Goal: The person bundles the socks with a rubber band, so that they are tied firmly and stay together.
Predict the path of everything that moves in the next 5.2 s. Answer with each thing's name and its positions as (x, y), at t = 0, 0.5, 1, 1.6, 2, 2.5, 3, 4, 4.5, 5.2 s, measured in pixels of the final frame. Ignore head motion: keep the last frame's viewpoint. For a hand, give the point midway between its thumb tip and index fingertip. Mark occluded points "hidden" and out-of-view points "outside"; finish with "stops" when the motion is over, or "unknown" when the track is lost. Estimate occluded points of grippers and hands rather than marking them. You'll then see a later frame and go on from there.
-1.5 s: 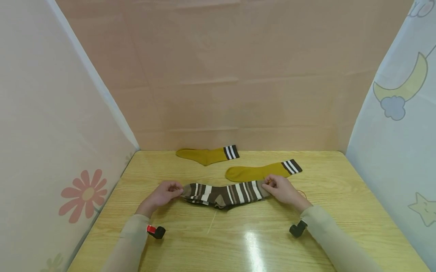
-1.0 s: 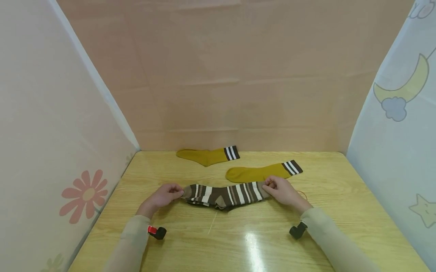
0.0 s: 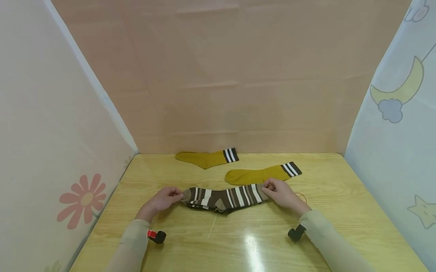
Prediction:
left hand: (184, 199) (185, 198) (185, 198) (184, 197) (185, 182) (212, 177) (226, 178) (229, 180) stops
right hand: (268, 191) (267, 190) (267, 190) (267, 190) (271, 184) (291, 171) (300, 166) (298, 170) stops

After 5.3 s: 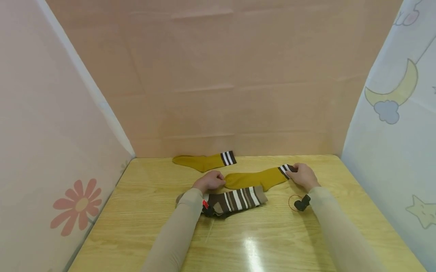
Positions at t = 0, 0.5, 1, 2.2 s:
mustard sock with striped cuff: (261, 178) (261, 178) (256, 178) (244, 173)
left hand: (227, 184) (227, 184) (223, 180) (209, 173)
right hand: (295, 172) (296, 168) (294, 165) (286, 160)

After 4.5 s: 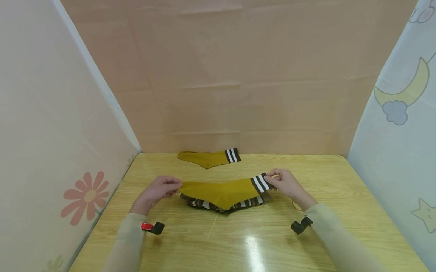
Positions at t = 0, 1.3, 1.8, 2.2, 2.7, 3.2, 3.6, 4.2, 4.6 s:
left hand: (184, 186) (186, 194) (186, 194) (186, 196) (187, 198) (187, 198) (186, 191) (186, 174) (186, 169)
right hand: (269, 179) (269, 189) (270, 190) (269, 189) (269, 188) (269, 187) (269, 179) (258, 170) (250, 165)

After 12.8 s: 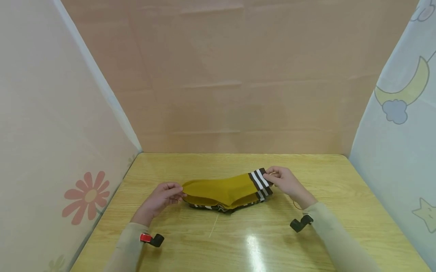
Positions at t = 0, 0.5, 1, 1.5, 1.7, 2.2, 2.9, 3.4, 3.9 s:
left hand: (185, 193) (188, 197) (188, 195) (189, 196) (189, 195) (190, 197) (191, 198) (197, 185) (235, 183)
right hand: (268, 177) (268, 182) (267, 186) (267, 187) (268, 187) (268, 187) (268, 187) (271, 185) (281, 189)

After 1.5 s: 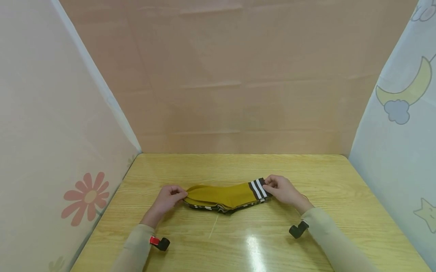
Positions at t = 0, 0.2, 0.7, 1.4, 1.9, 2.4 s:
left hand: (189, 197) (189, 196) (190, 197) (191, 199) (197, 185) (235, 184)
right hand: (268, 187) (268, 187) (269, 188) (269, 187) (272, 186) (282, 189)

